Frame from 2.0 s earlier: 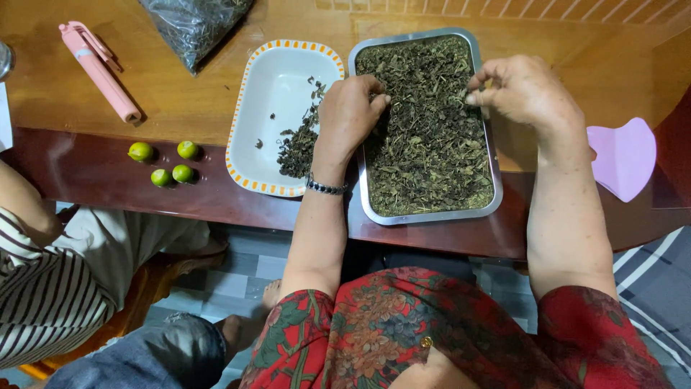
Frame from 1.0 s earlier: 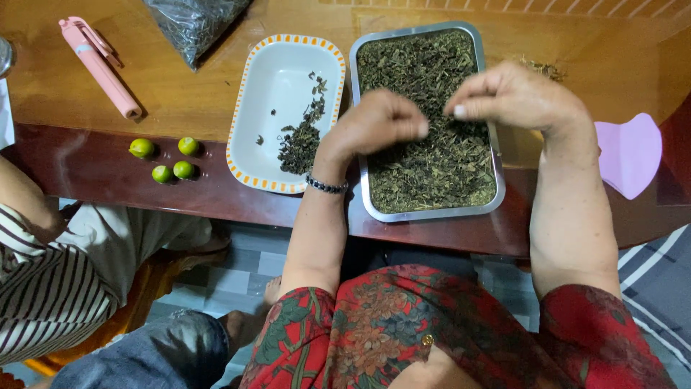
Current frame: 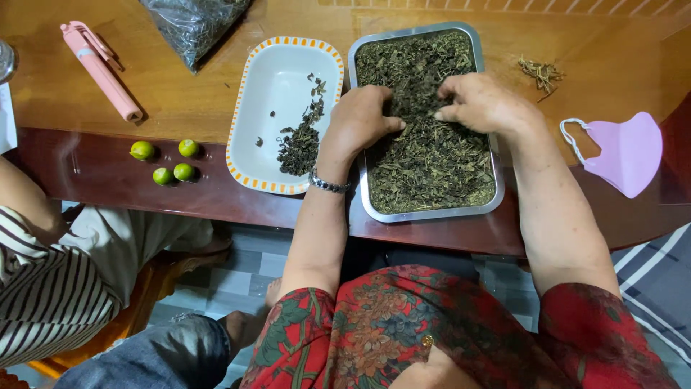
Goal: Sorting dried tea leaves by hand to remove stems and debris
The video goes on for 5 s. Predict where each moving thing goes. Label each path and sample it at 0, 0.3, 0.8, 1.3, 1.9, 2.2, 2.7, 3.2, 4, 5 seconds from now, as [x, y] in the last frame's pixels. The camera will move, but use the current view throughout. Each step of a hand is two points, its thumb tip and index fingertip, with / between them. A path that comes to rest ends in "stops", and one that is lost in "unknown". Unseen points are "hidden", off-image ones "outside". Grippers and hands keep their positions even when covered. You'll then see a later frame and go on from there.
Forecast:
metal tray of dried tea leaves: [425, 122] [425, 122] [425, 122] [425, 122] [425, 122] [425, 122] [425, 122] [425, 122] [412, 111] [393, 104]
white dish with orange-striped rim: [285, 115] [285, 115] [285, 115] [285, 115] [285, 115] [285, 115] [285, 115] [285, 115] [272, 105] [262, 106]
small clump of dark tea leaves: hidden hidden hidden hidden [483, 72] [492, 56] [394, 58] hidden hidden hidden
left hand: [402, 126]/[386, 115] [418, 111]/[417, 95] [400, 91]/[395, 91] [407, 91]/[407, 70] [419, 124]/[418, 117] [379, 55]/[387, 47] [225, 75]/[250, 57] [205, 119]/[197, 81] [294, 172]/[283, 136] [325, 179]/[317, 158]
right hand: [438, 117]/[436, 99] [439, 101]/[442, 104] [450, 125]/[446, 115] [451, 85]/[455, 77] [464, 43]/[474, 51] [506, 8]/[496, 28] [416, 8]/[395, 25] [394, 36]/outside [474, 129]/[472, 103] [495, 149]/[497, 139]

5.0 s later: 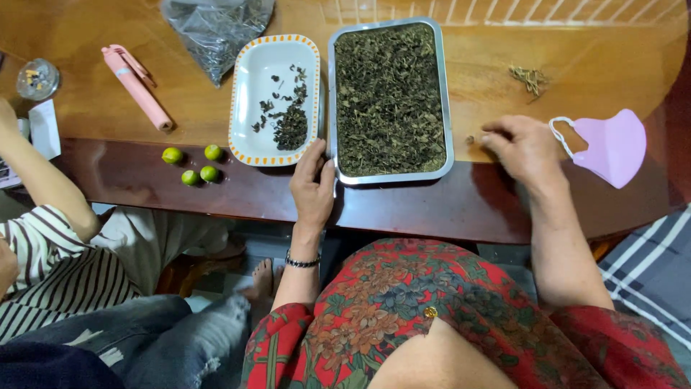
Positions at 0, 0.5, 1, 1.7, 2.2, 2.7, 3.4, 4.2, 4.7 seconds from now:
metal tray of dried tea leaves: [389, 100] [390, 101] [390, 102] [402, 108] [422, 127] [423, 129] [422, 129] [415, 125] [415, 125]
left hand: [329, 163]/[322, 144] [340, 149]/[331, 127] [342, 154]/[337, 132] [349, 157]/[349, 137] [368, 149]/[350, 121] [407, 89]/[372, 60] [371, 87]/[368, 54] [373, 82]/[377, 69] [380, 81]/[370, 55]
right hand: [482, 136]/[484, 127] [476, 134]/[483, 138] [561, 57]/[547, 72] [493, 60]/[496, 75] [475, 71]/[475, 64] [480, 71]/[475, 71] [446, 92]/[410, 66] [473, 58]/[472, 50] [473, 58]/[470, 52]

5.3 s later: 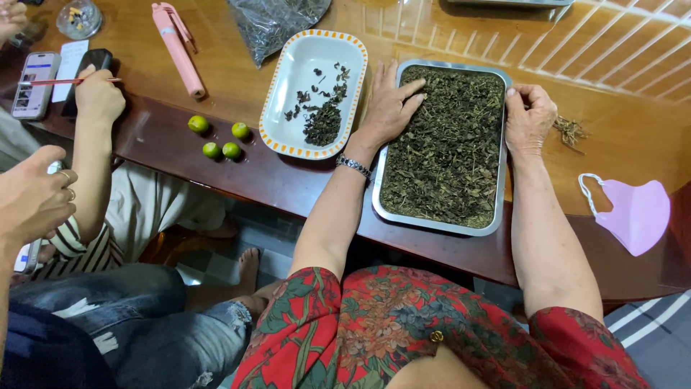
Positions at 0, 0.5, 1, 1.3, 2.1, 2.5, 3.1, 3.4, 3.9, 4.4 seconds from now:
left hand: [421, 97]/[426, 82] [421, 93]/[423, 73] [424, 79]/[431, 70] [436, 77]/[454, 68] [512, 103]/[480, 122] [469, 78]/[467, 90] [461, 144]/[468, 148] [455, 147]/[465, 147] [432, 118]/[443, 103] [435, 116]/[447, 96]

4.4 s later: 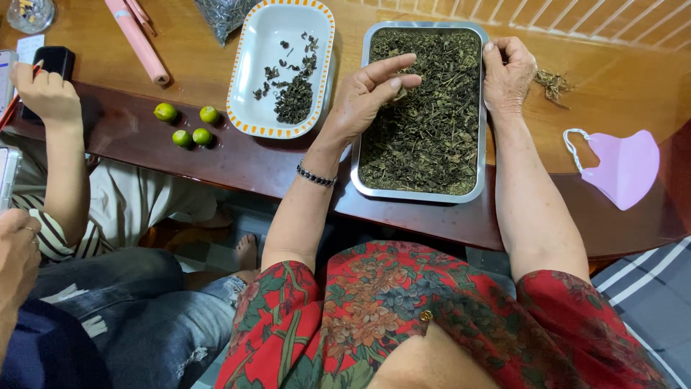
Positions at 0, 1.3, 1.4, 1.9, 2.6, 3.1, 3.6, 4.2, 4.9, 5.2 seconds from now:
left hand: [402, 81]/[413, 58] [383, 90]/[383, 67] [380, 88]/[381, 66] [367, 89]/[375, 69] [368, 91]/[378, 74] [370, 93]/[381, 76] [373, 95]/[384, 81] [375, 96]/[385, 85] [372, 97]/[378, 80] [379, 102]/[379, 81]
right hand: [488, 44]/[488, 51] [423, 124]/[419, 65] [414, 138]/[406, 71] [418, 80]/[415, 56] [467, 48]/[466, 56] [435, 91]/[423, 90] [468, 130]/[469, 110] [444, 114]/[451, 107] [411, 112]/[420, 105] [439, 71]/[445, 67]

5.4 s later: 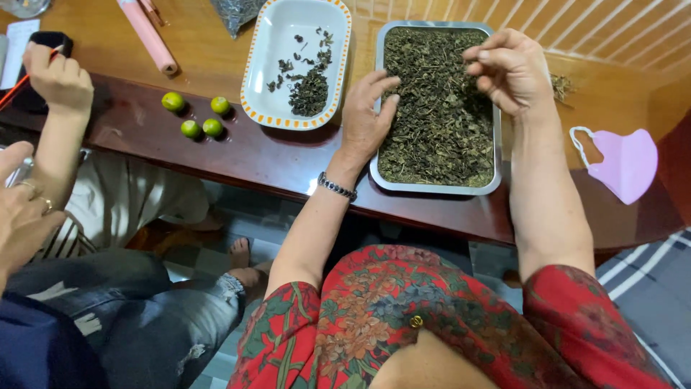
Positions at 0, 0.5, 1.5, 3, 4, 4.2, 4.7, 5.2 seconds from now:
left hand: [398, 98]/[400, 81] [441, 98]/[435, 89] [421, 54]/[419, 57] [426, 123]/[429, 112] [434, 78]/[414, 96] [432, 74]/[400, 89] [427, 60]/[425, 82] [422, 59]/[428, 76]
right hand: [477, 60]/[489, 52] [538, 49]/[549, 42] [479, 72]/[467, 65] [509, 46]/[503, 54] [484, 99]/[507, 110] [497, 77]/[501, 74] [466, 81]/[469, 77] [488, 49]/[488, 60]

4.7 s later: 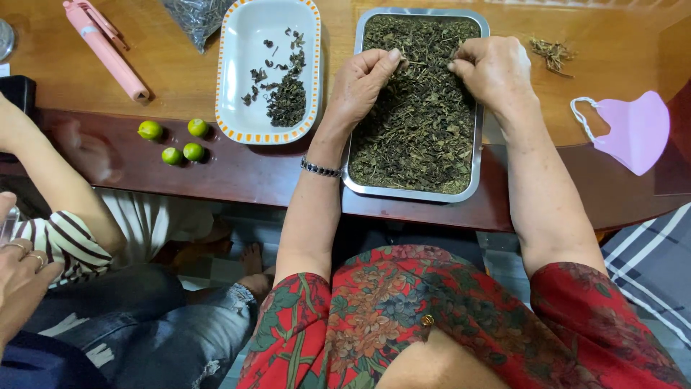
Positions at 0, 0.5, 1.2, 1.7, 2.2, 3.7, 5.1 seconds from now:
left hand: [400, 53]/[402, 77] [396, 52]/[406, 68] [356, 35]/[369, 30] [362, 37]/[371, 36] [373, 45]/[375, 45] [391, 66]/[390, 68] [416, 103]/[412, 99]
right hand: [450, 64]/[453, 59] [467, 30]/[468, 42] [376, 128]/[366, 111] [418, 85]/[416, 84] [397, 104]/[392, 91] [404, 96]/[406, 92] [456, 47]/[459, 47]

